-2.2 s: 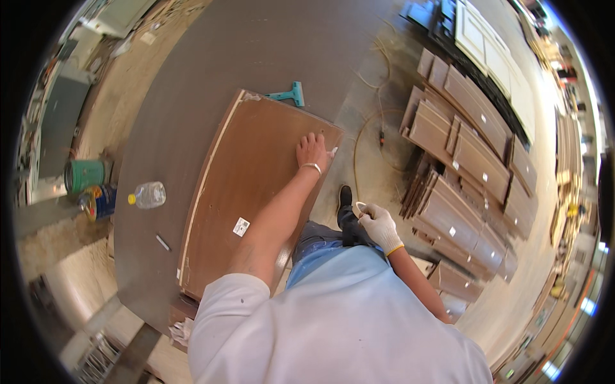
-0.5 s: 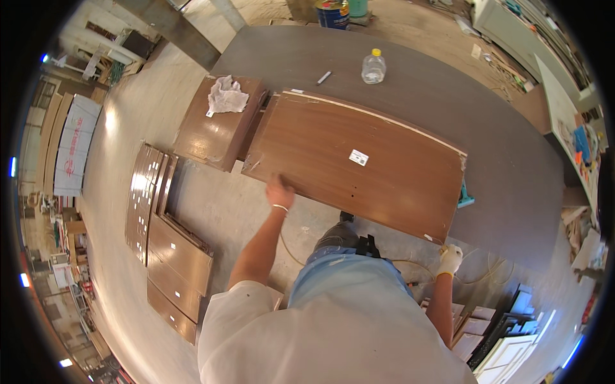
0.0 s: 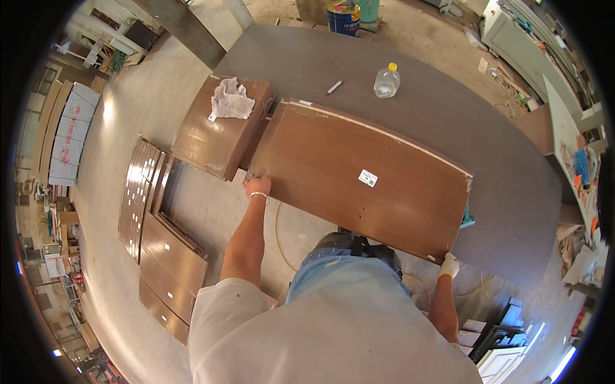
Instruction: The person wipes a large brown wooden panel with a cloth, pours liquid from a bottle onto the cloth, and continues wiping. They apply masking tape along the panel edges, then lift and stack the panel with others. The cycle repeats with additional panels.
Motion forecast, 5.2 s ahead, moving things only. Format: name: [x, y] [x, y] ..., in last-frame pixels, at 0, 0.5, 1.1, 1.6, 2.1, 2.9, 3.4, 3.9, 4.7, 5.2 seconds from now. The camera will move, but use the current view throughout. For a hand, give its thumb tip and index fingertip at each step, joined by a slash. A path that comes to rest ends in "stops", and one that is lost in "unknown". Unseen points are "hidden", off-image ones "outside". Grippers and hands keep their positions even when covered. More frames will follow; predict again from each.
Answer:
large brown wooden panel: [363, 182] [370, 189] [362, 205] [371, 152] [362, 208] [349, 201] [357, 197] [354, 189] [353, 198] [353, 198]
roll of masking tape: [451, 262] [456, 255] [514, 244] [488, 180] [483, 205] [470, 242] [467, 263] [471, 246] stops
left hand: [266, 176]/[256, 177] [264, 206]/[262, 209] [174, 171]/[196, 169] [243, 120]/[249, 123] [268, 148]/[265, 160] [242, 156]/[240, 156] [298, 218]/[305, 223] [293, 209]/[297, 213] [281, 218]/[280, 221] [230, 109]/[215, 109]
right hand: [448, 252]/[447, 256] [462, 245]/[464, 245] [524, 253]/[518, 237] [485, 173]/[484, 174] [464, 239]/[462, 242] [468, 240]/[468, 237] [459, 258]/[459, 258] [458, 246]/[467, 241] [398, 219]/[407, 203] [339, 202]/[341, 184]

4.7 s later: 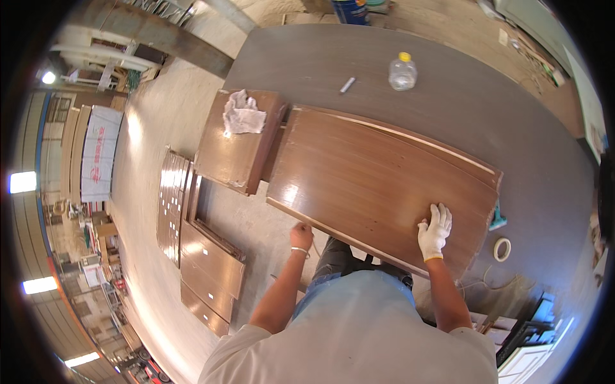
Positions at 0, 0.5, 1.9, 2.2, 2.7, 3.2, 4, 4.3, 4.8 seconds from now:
off-white wiping cloth: [243, 114] [248, 115] [449, 218] [468, 216] [468, 199] [467, 191] [484, 294] [484, 235] [339, 114]
clear plastic bottle with yellow cap: [403, 73] [403, 73] [403, 73] [397, 70] [462, 124] [467, 140] [435, 109] stops
left hand: [308, 225]/[308, 227] [245, 120]/[231, 121] [378, 103]/[371, 88] [392, 78]/[381, 58] [440, 123]/[456, 123] [447, 138]/[459, 143] [387, 131]/[387, 109] [323, 193]/[315, 175] [336, 201]/[331, 180]
right hand: [425, 222]/[434, 205] [362, 210]/[362, 191] [449, 240]/[448, 219] [465, 233]/[460, 217] [468, 210]/[461, 198] [465, 204]/[457, 190] [454, 295]/[466, 293] [465, 233]/[483, 229] [328, 142]/[329, 117]

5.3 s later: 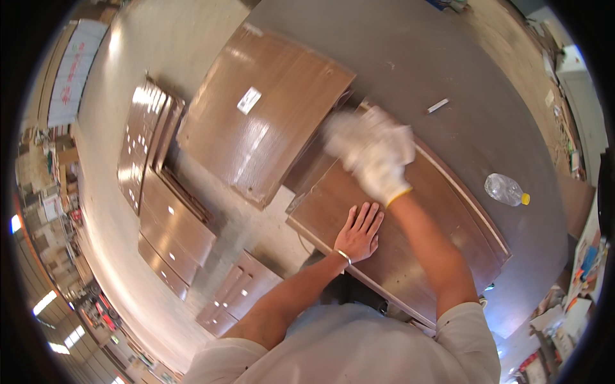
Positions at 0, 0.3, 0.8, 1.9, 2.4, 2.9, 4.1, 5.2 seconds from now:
off-white wiping cloth: [368, 140] [314, 204] [332, 199] [276, 197] [295, 218] [396, 287] [429, 251] [341, 169]
left hand: [375, 236]/[379, 214] [382, 234]/[389, 213] [375, 284]/[387, 267] [365, 227]/[374, 186] [356, 207]/[367, 165] [353, 198]/[363, 155] [367, 222]/[367, 194] [397, 237]/[393, 211]
right hand: [353, 158]/[343, 142] [312, 213]/[308, 208] [333, 225]/[324, 205] [272, 235]/[268, 219] [286, 243]/[281, 234] [374, 305]/[391, 299] [448, 256]/[452, 244] [352, 198]/[349, 178]

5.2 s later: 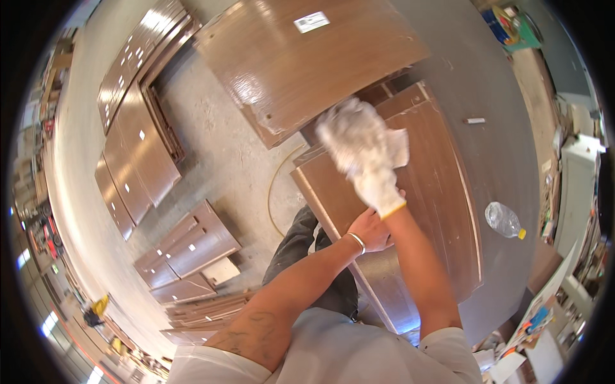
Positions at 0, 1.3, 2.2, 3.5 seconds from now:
off-white wiping cloth: [360, 139] [310, 57] stops
left hand: [397, 230]/[401, 201] [422, 225]/[425, 200] [418, 225]/[425, 207] [410, 226]/[417, 200]
right hand: [363, 174]/[367, 152] [314, 169]/[311, 165] [317, 165]/[317, 160] [308, 157]/[305, 152]

